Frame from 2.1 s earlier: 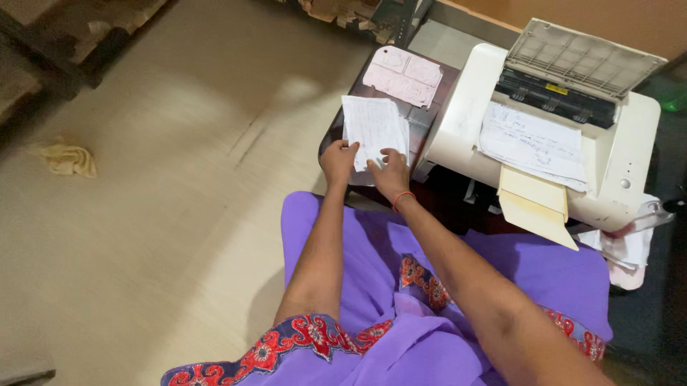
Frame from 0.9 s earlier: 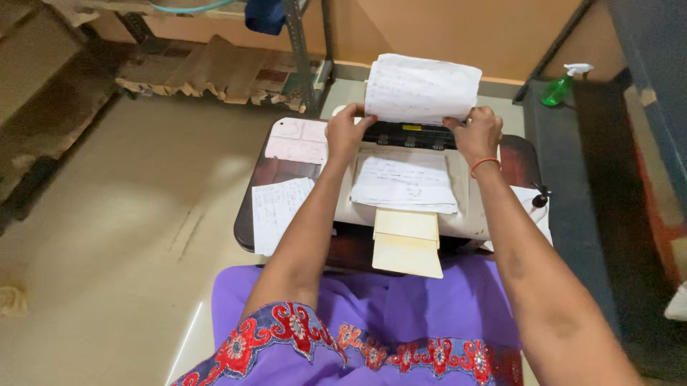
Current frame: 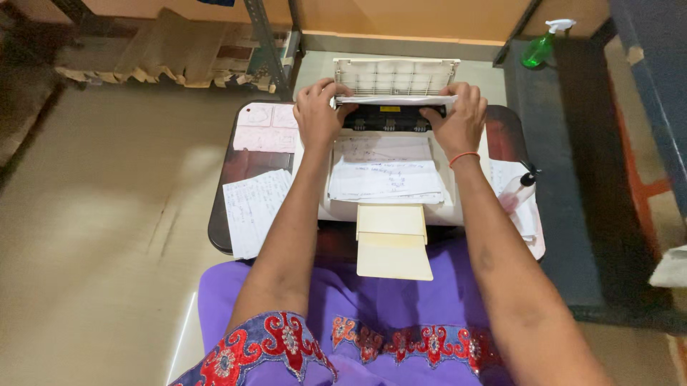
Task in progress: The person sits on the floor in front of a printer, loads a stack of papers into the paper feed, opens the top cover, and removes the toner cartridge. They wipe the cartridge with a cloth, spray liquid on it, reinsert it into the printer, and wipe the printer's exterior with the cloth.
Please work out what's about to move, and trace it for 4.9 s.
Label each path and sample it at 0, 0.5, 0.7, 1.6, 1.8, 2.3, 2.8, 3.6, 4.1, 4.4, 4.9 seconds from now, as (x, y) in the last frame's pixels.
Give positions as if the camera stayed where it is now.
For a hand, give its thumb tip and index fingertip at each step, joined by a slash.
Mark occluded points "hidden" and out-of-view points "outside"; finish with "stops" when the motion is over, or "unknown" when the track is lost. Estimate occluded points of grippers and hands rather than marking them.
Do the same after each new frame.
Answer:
cream printer top cover: (395, 77) (395, 77) (395, 77) (395, 77) (395, 77) (395, 77) (395, 77) (395, 77) (395, 77) (391, 113) (393, 83)
handwritten paper sheet: (395, 101) (397, 138) (399, 139) (397, 146) (398, 150) (396, 159) (396, 166) (394, 185) (392, 172) stops
left hand: (352, 108)/(347, 97) (358, 145)/(359, 127) (358, 145)/(360, 139) (348, 161)/(355, 153) (345, 166)/(355, 158) (341, 181)/(351, 172) (342, 190)/(349, 184) (347, 189)/(352, 190) (355, 146)/(345, 117) (357, 131)/(343, 94) (339, 74)/(328, 77)
right hand: (425, 113)/(445, 95) (441, 147)/(442, 136) (440, 147)/(438, 141) (444, 162)/(438, 156) (445, 165)/(438, 159) (445, 180)/(437, 173) (445, 190)/(438, 186) (448, 191)/(443, 192) (445, 139)/(459, 118) (426, 138)/(440, 94) (442, 84)/(461, 68)

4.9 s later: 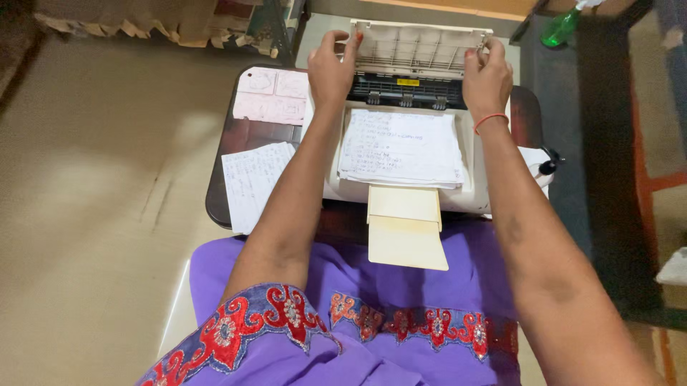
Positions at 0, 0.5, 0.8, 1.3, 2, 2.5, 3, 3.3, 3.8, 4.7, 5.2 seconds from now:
cream printer top cover: (416, 49) (427, 63) stops
handwritten paper sheet: (255, 184) (255, 184) (255, 184) (282, 187) (238, 150) (360, 22) (420, 27) (420, 28) (418, 71) (417, 100) (413, 103)
left hand: (359, 36)/(346, 40) (297, 140)/(292, 128) (257, 186)/(249, 181) (274, 197)/(267, 200) (236, 138)/(242, 138) (308, 43)/(296, 36) (367, 58)/(357, 48) (368, 62)/(358, 50) (379, 71)/(372, 52) (356, 102)/(377, 86) (366, 112)/(374, 104)
right hand: (466, 56)/(488, 38) (341, 143)/(347, 113) (271, 190)/(269, 172) (306, 223)/(292, 201) (250, 138)/(262, 140) (401, 56)/(404, 46) (454, 68)/(465, 60) (452, 71)/(465, 58) (463, 67)/(457, 62) (462, 115)/(466, 99) (458, 120)/(454, 114)

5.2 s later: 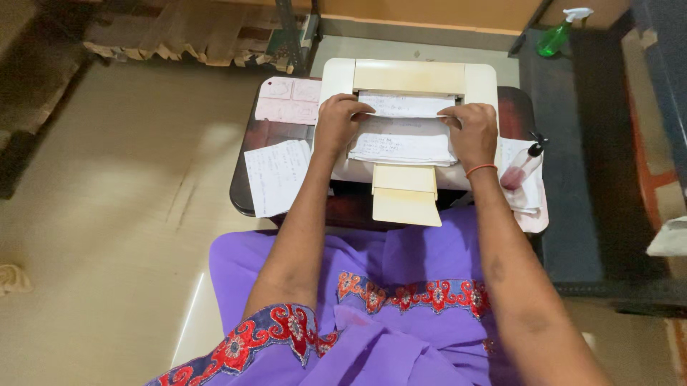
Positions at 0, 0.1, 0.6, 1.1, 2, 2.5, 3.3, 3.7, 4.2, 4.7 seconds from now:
cream printer top cover: (409, 77) (409, 77) (409, 77) (409, 77) (409, 77) (411, 67) (407, 50) stops
handwritten paper sheet: (406, 106) (406, 108) (408, 116) (407, 125) (399, 135) stops
handwritten paper sheet: (276, 177) (276, 177) (276, 177) (276, 177) (276, 177) (276, 177) (276, 177) (276, 177) (286, 176) (251, 159)
left hand: (365, 116)/(371, 109) (366, 118)/(370, 112) (362, 135)/(367, 125) (362, 149)/(367, 140) (361, 122)/(351, 97) (362, 73)/(356, 60) (342, 116)/(341, 109) (276, 162)/(269, 156) (273, 198)/(265, 200) (264, 172)/(268, 173)
right hand: (447, 120)/(443, 115) (449, 122)/(443, 117) (451, 133)/(447, 128) (451, 146)/(449, 140) (459, 118)/(467, 107) (445, 85)/(461, 61) (438, 90)/(463, 64) (303, 126)/(306, 98) (294, 217)/(292, 198) (283, 175)/(289, 185)

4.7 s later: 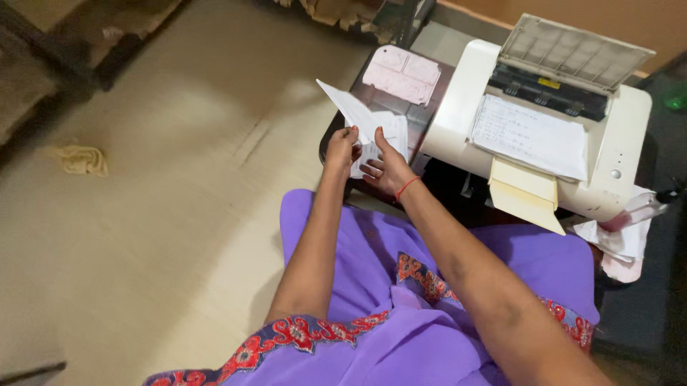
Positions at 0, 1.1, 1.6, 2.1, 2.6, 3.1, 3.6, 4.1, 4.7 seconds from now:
cream printer top cover: (574, 53) (574, 53) (574, 53) (574, 53) (574, 53) (574, 53) (574, 53) (574, 53) (553, 59)
handwritten paper sheet: (350, 110) (580, 14) (567, 54) (556, 64) (566, 59) (562, 62) (559, 62) (540, 91) (540, 91)
left hand: (355, 127)/(356, 131) (505, 38)/(502, 30) (501, 34)/(504, 26) (500, 38)/(502, 32) (500, 42)/(503, 34) (506, 38)/(521, 30) (497, 63)/(519, 42) (474, 32)/(468, 21) (489, 19)/(487, 24)
right hand: (379, 135)/(376, 148) (592, 59)/(602, 58) (603, 64)/(607, 54) (587, 72)/(611, 60) (597, 74)/(613, 68) (601, 69)/(607, 63) (585, 78)/(606, 61) (619, 98)/(636, 79) (650, 70)/(632, 77)

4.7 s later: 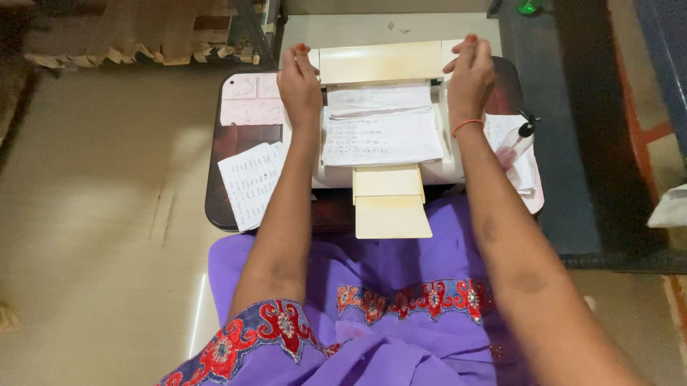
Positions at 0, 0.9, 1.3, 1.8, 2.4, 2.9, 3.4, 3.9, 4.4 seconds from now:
handwritten paper sheet: (380, 101) (384, 97) (384, 91) (387, 98) (386, 99) (384, 102) (386, 121) stops
left hand: (302, 47)/(308, 48) (356, 114)/(358, 87) (348, 104)/(351, 94) (350, 121)/(355, 110) (346, 130)/(351, 117) (348, 133)/(350, 119) (357, 133)/(355, 132) (344, 105)/(335, 82) (341, 60)/(329, 39)
right hand: (470, 39)/(462, 48) (430, 98)/(424, 63) (420, 95)/(422, 90) (424, 111)/(428, 108) (425, 122)/(425, 112) (426, 124)/(427, 117) (432, 113)/(429, 131) (428, 100)/(433, 86) (417, 62)/(434, 32)

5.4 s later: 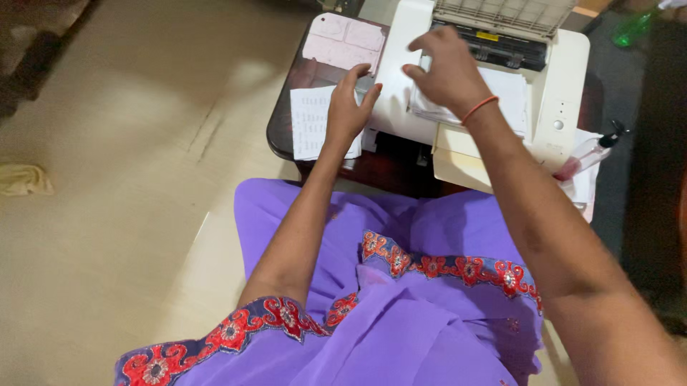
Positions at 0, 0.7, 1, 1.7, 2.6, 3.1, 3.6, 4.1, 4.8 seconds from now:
paper sheet with columns of writing: (316, 122) (331, 120) (328, 119) (345, 105) (322, 28) outside outside outside (513, 5)
left hand: (376, 88)/(366, 66) (316, 136)/(301, 132) (322, 127)/(311, 130) (345, 120)/(328, 125) (305, 26)/(304, 22) outside outside (456, 15)/outside (465, 16)/outside
right hand: (407, 71)/(413, 52) (338, 162)/(331, 139) (338, 164)/(331, 141) (339, 166)/(332, 140) (352, 19)/(357, 18) outside (541, 27)/(555, 22) (532, 40)/(547, 29) (528, 42)/(559, 28)

